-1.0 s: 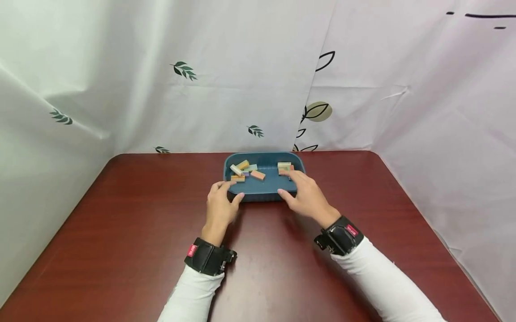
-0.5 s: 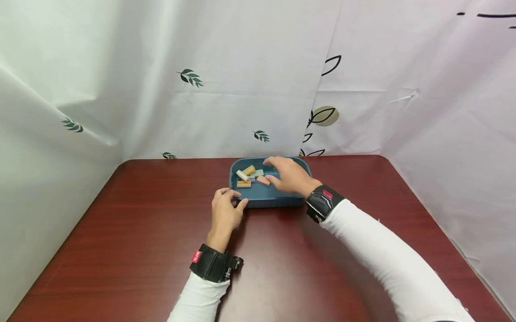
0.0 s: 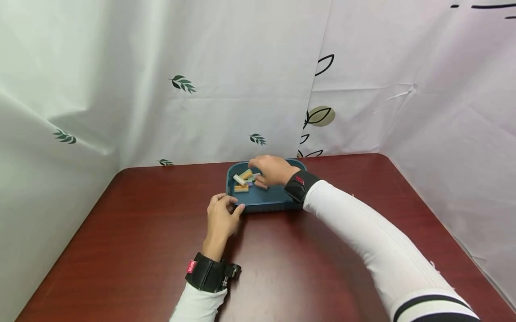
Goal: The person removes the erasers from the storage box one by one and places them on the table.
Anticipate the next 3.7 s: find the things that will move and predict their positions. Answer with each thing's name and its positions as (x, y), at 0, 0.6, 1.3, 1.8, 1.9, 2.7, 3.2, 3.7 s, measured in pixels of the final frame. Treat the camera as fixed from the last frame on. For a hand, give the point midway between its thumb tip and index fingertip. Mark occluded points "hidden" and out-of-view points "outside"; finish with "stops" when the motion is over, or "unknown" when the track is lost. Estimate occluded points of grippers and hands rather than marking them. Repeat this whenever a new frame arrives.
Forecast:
cream eraser: (239, 180) (239, 180) (238, 179) (240, 179) (240, 180) (242, 180) (247, 173) (250, 172)
right hand: (251, 174) (240, 180) (239, 183) (239, 182) (239, 181) (240, 183) (244, 176) (248, 175)

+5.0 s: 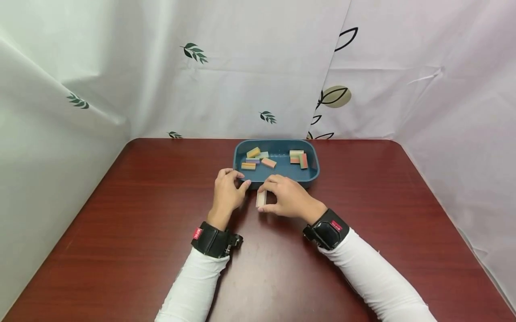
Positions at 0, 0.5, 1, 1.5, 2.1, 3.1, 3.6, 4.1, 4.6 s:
cream eraser: (261, 199) (258, 209) (258, 215) stops
right hand: (260, 203) (259, 214) (259, 220) (261, 223) (262, 223) (263, 220) (263, 191) (266, 168) (265, 163)

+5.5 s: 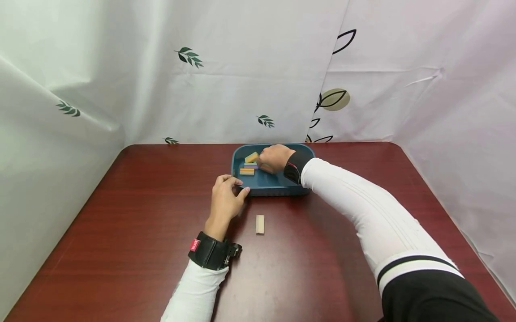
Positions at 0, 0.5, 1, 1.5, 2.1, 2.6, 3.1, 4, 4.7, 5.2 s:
salmon and green eraser: hidden hidden hidden hidden hidden (269, 166) (270, 178) (272, 204) (275, 216) (276, 220)
right hand: (263, 169) (262, 169) (263, 169) (260, 167) (256, 161) (264, 166) (267, 179) (269, 207) (272, 219) (274, 221)

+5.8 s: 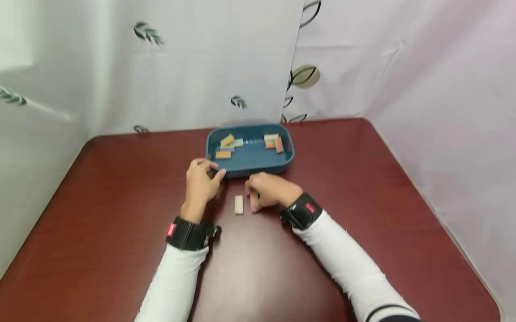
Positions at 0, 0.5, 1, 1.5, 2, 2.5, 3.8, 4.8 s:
right hand: (251, 207) (250, 203) (244, 199) (248, 162) (265, 143) (273, 144) (275, 144) (271, 147)

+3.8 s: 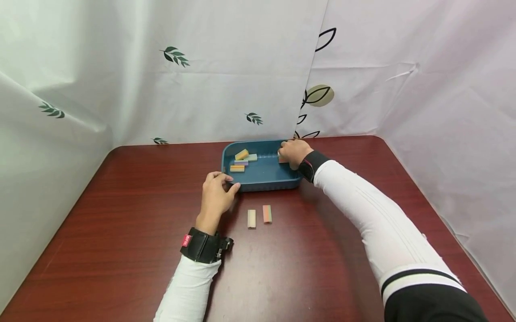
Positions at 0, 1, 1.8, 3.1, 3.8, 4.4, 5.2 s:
red and green eraser: hidden hidden (285, 173) (284, 207) (282, 210) stops
right hand: (288, 158) (285, 161) (284, 175) (283, 207) (280, 212) stops

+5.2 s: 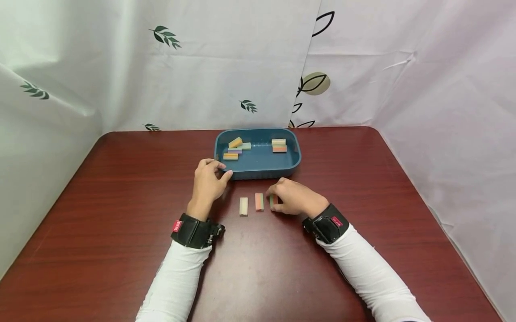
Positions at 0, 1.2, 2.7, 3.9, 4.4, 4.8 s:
right hand: (270, 203) (273, 144) (279, 148) (278, 153) (277, 154) unknown

